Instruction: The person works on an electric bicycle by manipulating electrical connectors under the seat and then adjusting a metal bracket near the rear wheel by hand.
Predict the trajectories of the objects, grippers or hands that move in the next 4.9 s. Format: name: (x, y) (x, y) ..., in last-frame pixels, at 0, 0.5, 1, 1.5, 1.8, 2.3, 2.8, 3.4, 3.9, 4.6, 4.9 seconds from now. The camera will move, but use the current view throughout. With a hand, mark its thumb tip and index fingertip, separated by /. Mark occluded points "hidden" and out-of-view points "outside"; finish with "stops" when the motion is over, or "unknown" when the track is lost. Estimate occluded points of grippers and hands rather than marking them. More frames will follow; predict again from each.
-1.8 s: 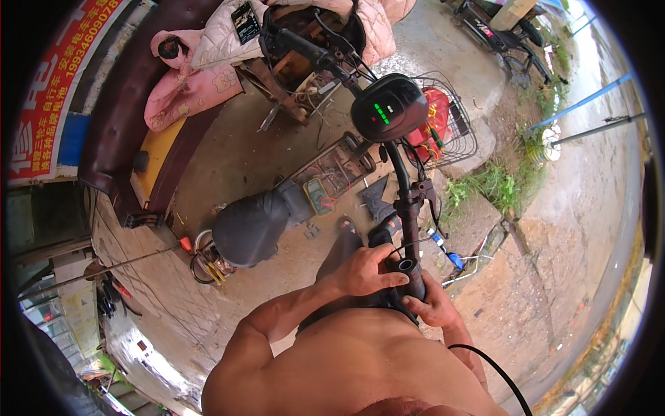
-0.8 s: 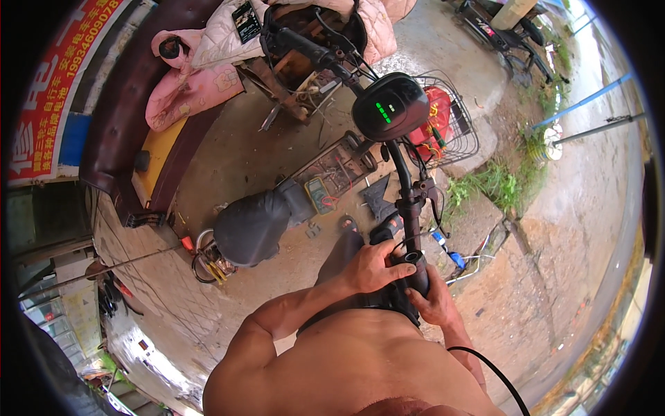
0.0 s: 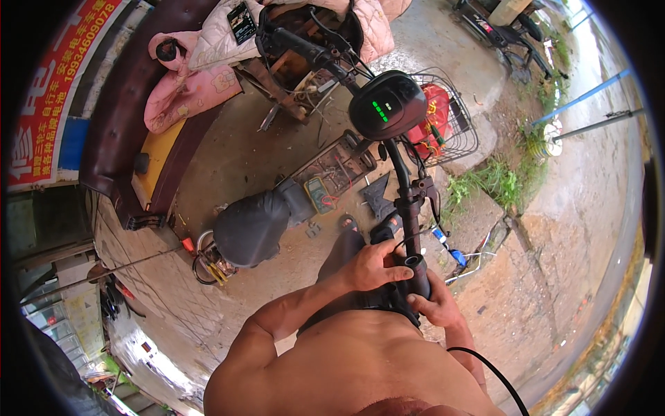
black throttle grip: (418, 276) (455, 268) (507, 217) (471, 148) (453, 129) (450, 134) (446, 135) hidden hidden hidden hidden
left hand: (408, 273)/(401, 260) (356, 262)/(357, 255) (304, 271)/(303, 274) (318, 298)/(320, 303) (332, 303)/(334, 307) (344, 308)/(346, 311) (339, 309)/(342, 312) (301, 332)/(302, 336) (270, 352)/(268, 357) (275, 356)/(275, 361) (268, 356)/(268, 361)
right hand: (409, 297)/(414, 271) (452, 288)/(447, 264) (506, 219)/(503, 204) (469, 146)/(467, 148) (448, 136)/(451, 129) (451, 133)/(453, 126) (480, 147)/(479, 142) (416, 266)/(416, 260) (332, 321)/(335, 314) (340, 335)/(343, 332) (344, 343)/(343, 341)

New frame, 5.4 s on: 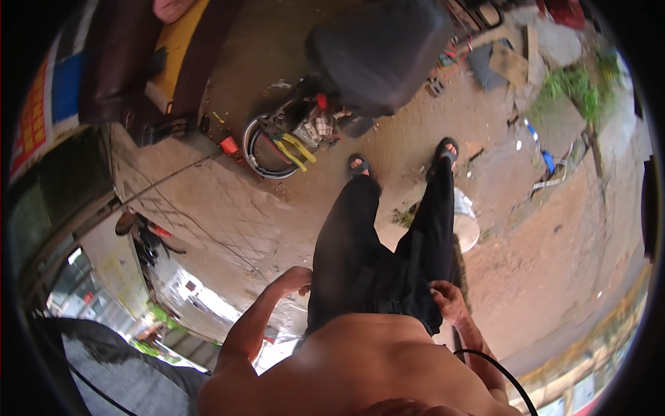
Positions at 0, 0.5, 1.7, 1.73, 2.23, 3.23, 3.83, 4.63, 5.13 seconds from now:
left hand: (317, 278)/(311, 287) (297, 249)/(294, 253) (319, 197)/(315, 205) (319, 190)/(317, 197) (344, 156)/(345, 158) (361, 160)/(361, 158) stops
right hand: (433, 291)/(431, 285) (390, 235)/(388, 230) (396, 131)/(391, 129) (395, 125)/(389, 123) (375, 93)/(369, 89) (371, 86)/(366, 88) (376, 94)/(372, 93) stops

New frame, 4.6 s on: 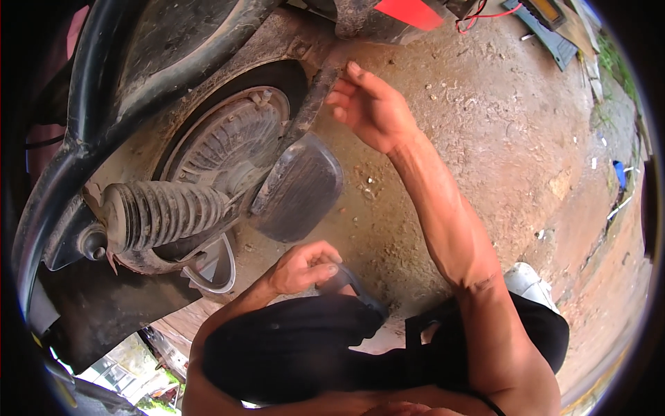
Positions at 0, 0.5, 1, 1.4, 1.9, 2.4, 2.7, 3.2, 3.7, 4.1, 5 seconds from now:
left hand: (332, 271)/(336, 264) (339, 268)/(343, 262) (342, 266)/(347, 258) (338, 267)/(341, 260) (346, 264)/(349, 257) (348, 262)/(352, 255) (356, 260)/(358, 256) (357, 261)/(356, 258) (355, 263)/(353, 259) stops
right hand: (354, 65)/(341, 69) (346, 73)/(328, 76) (351, 72)/(349, 86) (353, 76)/(366, 91) (354, 83)/(346, 81) (340, 88)/(336, 89) (330, 93)/(322, 93) (339, 98)/(323, 117) (340, 134)/(298, 121) (322, 124)/(293, 115) (316, 113)/(313, 137)

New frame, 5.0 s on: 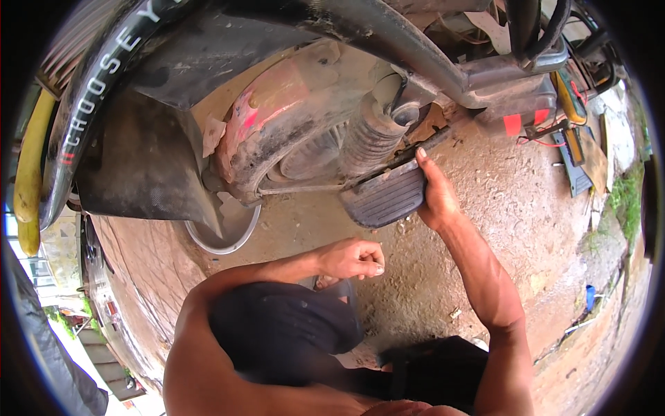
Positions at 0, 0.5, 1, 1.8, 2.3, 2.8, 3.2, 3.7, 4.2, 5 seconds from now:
left hand: (381, 272)/(378, 272) (384, 269)/(380, 270) (381, 268)/(380, 269) (379, 257)/(378, 259) (353, 214)/(360, 216) (345, 210)/(348, 195) (356, 197)/(368, 178) (362, 207)/(363, 174) (361, 206)/(367, 184) (354, 207)/(362, 173)
right hand: (422, 148)/(404, 163) (421, 145)/(401, 155) (418, 148)/(396, 152) (402, 158)/(404, 141) (397, 153)/(397, 136) (404, 149)/(415, 135) (417, 146)/(427, 138) (464, 140)/(450, 123) (464, 132)/(446, 116) (447, 164)/(440, 167)

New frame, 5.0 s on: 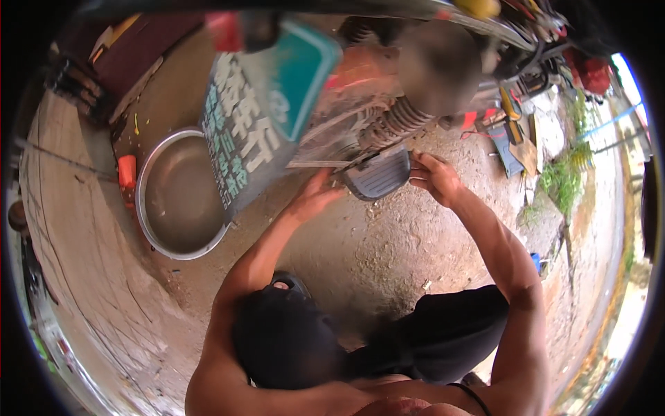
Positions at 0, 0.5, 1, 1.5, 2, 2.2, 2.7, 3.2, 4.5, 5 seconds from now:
left hand: (343, 191)/(343, 163) (340, 195)/(338, 163) (334, 194)/(333, 169) (331, 191)/(335, 174) (332, 195)/(334, 175) (336, 192)/(336, 170) (325, 192)/(328, 173) (323, 193)/(326, 177) (336, 192)/(336, 172) (319, 180)/(320, 161)
right hand: (418, 151)/(409, 156) (386, 159)/(372, 153) (363, 166)/(349, 158) (362, 168)/(349, 159) (371, 157)/(364, 152) (370, 157)/(364, 152) (394, 138)/(388, 130) (379, 129)/(374, 122) (412, 167)/(411, 166) (394, 157)/(386, 152)

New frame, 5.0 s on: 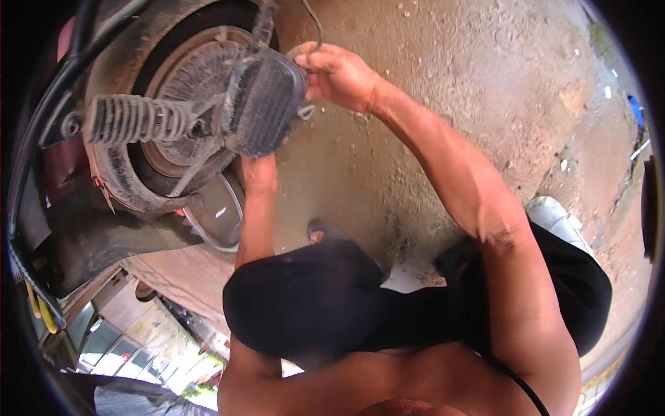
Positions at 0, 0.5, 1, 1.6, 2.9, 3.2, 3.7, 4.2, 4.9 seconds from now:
thin dusty cable: (316, 50) (286, 94) (286, 82) (287, 65) (314, 21) (318, 49) (334, 17) (344, 1) (343, 14)
left hand: (263, 134)/(254, 115) (260, 136)/(257, 118) (263, 138)/(264, 128) (259, 144)/(255, 129) (271, 135)/(264, 121) (276, 136)/(267, 122) (291, 134)/(278, 112) (298, 125)/(282, 99) (293, 126)/(275, 103)
right hand: (295, 59)/(283, 61) (269, 109)/(268, 111) (264, 137)/(262, 133) (259, 137)/(256, 129) (314, 22)/(308, 38) (320, 38)/(316, 53) (340, 13)/(328, 28) (349, 3)/(335, 8) (342, 14)/(336, 25)

